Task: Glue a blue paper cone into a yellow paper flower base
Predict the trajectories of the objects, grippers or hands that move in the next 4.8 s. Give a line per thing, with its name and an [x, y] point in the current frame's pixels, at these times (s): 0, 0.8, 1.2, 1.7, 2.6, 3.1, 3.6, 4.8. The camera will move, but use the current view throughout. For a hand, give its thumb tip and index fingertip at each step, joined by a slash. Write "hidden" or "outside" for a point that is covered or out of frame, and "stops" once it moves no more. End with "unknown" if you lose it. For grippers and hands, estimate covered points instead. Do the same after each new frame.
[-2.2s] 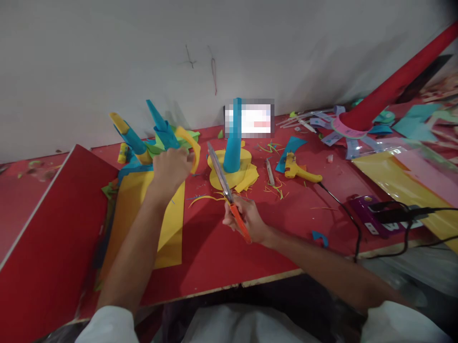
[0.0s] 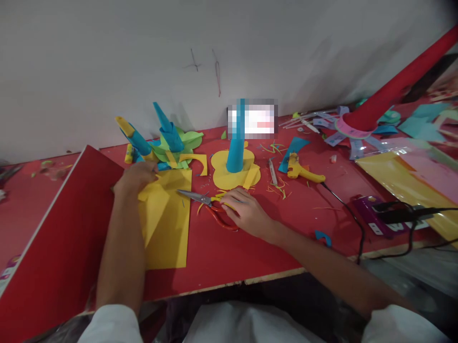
scissors with red and yellow handles: [210, 202] [212, 213] [212, 213] [212, 213] [212, 213] [212, 213] [212, 213] [175, 204]
yellow paper strip: [250, 177] [232, 194] [231, 197] [233, 196] [226, 191] [225, 191] [226, 188] [233, 178]
left hand: [159, 177]/[157, 173] [203, 164]/[203, 162] [182, 167]/[177, 168] [199, 167]/[203, 168] [216, 186]/[223, 182] [219, 184]/[227, 176] [220, 183]/[220, 179] [153, 223]/[184, 217]
right hand: [224, 205]/[218, 207] [231, 191]/[235, 194] [230, 192]/[236, 195] [233, 190]/[236, 193] [225, 190]/[231, 192] [229, 192]/[230, 195] [229, 190]/[231, 194] [237, 181]/[240, 188]

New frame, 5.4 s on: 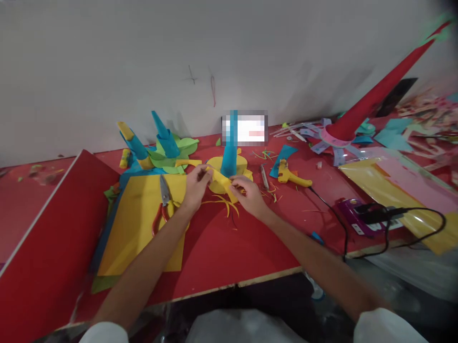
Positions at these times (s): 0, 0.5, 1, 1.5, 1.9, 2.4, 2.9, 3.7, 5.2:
yellow hot glue gun: [289, 175] [289, 175] [289, 175] [289, 175] [289, 175] [289, 175] [289, 175] [289, 175] [268, 175]
yellow paper strip: [223, 181] [239, 186] [244, 176] [243, 176] [242, 181] [245, 181] [226, 190] [231, 191] [227, 184]
left hand: [214, 169]/[212, 170] [227, 168]/[224, 150] [231, 158]/[220, 154] [234, 164]/[226, 142] [215, 160]/[211, 159] [211, 190]/[214, 194] [221, 194]/[227, 190] [220, 191]/[222, 188] [217, 189]/[213, 196]
right hand: [230, 186]/[232, 191] [239, 183]/[240, 187] [250, 180]/[247, 184] [243, 175]/[244, 179] [241, 175]/[244, 180] [244, 174]/[245, 180] [227, 191]/[224, 196] [245, 189]/[245, 191] [262, 178]/[268, 173]

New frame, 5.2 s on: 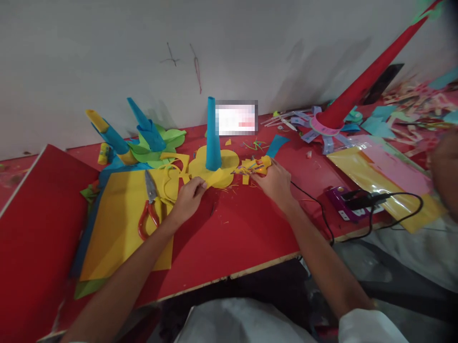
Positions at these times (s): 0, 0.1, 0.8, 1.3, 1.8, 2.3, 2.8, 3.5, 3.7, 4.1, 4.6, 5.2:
yellow hot glue gun: [259, 166] [259, 167] [256, 173] [255, 173] [247, 179] [247, 179] [247, 179] [260, 175] [257, 177] [261, 178] stops
yellow paper strip: [217, 177] [217, 177] [220, 184] [220, 187] [221, 189] [223, 195] [220, 198] [217, 200] [218, 196] [219, 190] stops
left hand: [206, 183]/[202, 190] [207, 184]/[204, 191] [209, 188]/[208, 193] [211, 188]/[204, 196] [212, 189]/[205, 197] [211, 192]/[208, 199] [208, 193]/[211, 193] [206, 192]/[205, 190] [207, 188]/[208, 191] [208, 185]/[207, 191] [209, 185]/[208, 189] [212, 189]/[211, 189]
right hand: [252, 170]/[259, 164] [253, 174]/[257, 167] [251, 179]/[251, 169] [253, 178]/[251, 168] [247, 181]/[240, 172] [249, 179]/[240, 173] [248, 180]/[243, 174] [263, 178]/[257, 160] [264, 167]/[259, 163] [222, 197]/[224, 178] [224, 191]/[231, 190] [230, 187]/[234, 188]

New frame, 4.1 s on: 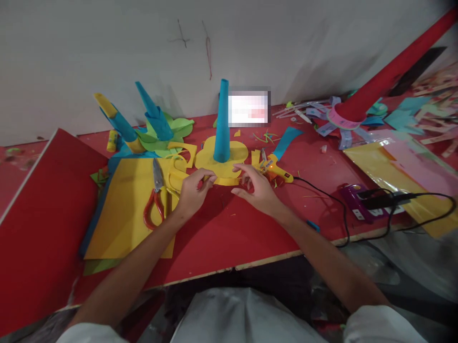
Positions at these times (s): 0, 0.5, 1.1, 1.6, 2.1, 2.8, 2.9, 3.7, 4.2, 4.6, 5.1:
left hand: [216, 176]/[214, 182] [216, 176]/[215, 180] [220, 180]/[218, 180] [222, 183]/[220, 186] [219, 182]/[219, 183] [229, 187]/[226, 189] [229, 187]/[226, 189] [226, 185]/[223, 190] [227, 185]/[223, 190] [229, 188]/[225, 193] [229, 188]/[226, 193]
right hand: [230, 188]/[232, 169] [232, 182]/[238, 181] [238, 178]/[242, 180] [236, 179]/[241, 181] [256, 167]/[264, 184] [230, 183]/[234, 189] [228, 185]/[233, 190] [229, 185]/[229, 189] [231, 184]/[230, 188] [235, 179]/[234, 181] [239, 175]/[244, 181]

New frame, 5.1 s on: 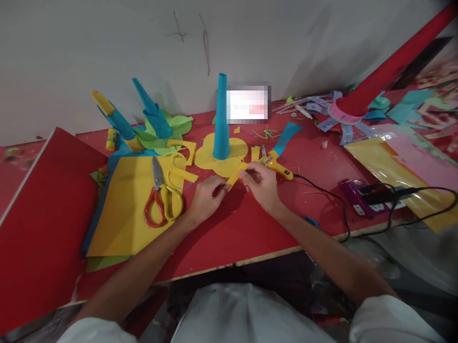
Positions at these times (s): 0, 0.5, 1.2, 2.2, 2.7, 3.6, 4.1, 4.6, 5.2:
yellow hot glue gun: [274, 166] [274, 166] [274, 166] [274, 166] [274, 166] [274, 166] [270, 166] [277, 162] [263, 168]
yellow paper strip: [235, 176] [237, 176] [239, 177] [239, 176] [238, 175] [204, 166] stops
yellow paper strip: [185, 174] [185, 174] [185, 174] [185, 174] [185, 174] [185, 174] [178, 175] [183, 170] [226, 184]
left hand: [228, 185]/[226, 190] [231, 187]/[227, 192] [233, 188]/[226, 196] [231, 187]/[226, 194] [229, 186]/[222, 194] [181, 165]/[180, 165] [180, 176]/[177, 175] [185, 166]/[180, 165] [220, 182]/[217, 184]
right hand: [239, 171]/[244, 178] [239, 170]/[247, 183] [247, 166]/[242, 173] [244, 168]/[248, 183] [234, 176]/[240, 186] [270, 159]/[265, 159] [269, 174]/[276, 168] [270, 169]/[281, 164] [264, 176]/[271, 174]

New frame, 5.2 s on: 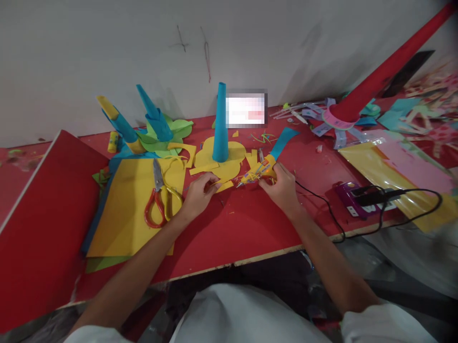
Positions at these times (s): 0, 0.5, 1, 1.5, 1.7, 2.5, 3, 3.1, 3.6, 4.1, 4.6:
yellow hot glue gun: [260, 170] [256, 171] [249, 172] [250, 171] [259, 169] [271, 169] stops
yellow paper strip: [225, 184] [224, 184] [223, 183] [224, 184] [224, 186] [202, 174] [210, 177] [211, 176] [216, 181] [218, 180] [216, 174]
left hand: [219, 183]/[216, 185] [217, 184]/[217, 186] [218, 185]/[218, 186] [218, 186]/[221, 187] [219, 186]/[221, 188] [197, 170]/[193, 172] [211, 177]/[208, 178] [212, 178]/[209, 178] [218, 181]/[216, 182] [219, 183]/[219, 185] [217, 181]/[213, 181]
right hand: [261, 178]/[268, 177] [258, 177]/[263, 177] [255, 178]/[253, 172] [257, 177]/[256, 174] [256, 174]/[264, 171] [208, 181]/[210, 191] [210, 179]/[215, 184] [212, 178]/[217, 183] [216, 179]/[218, 177] stops

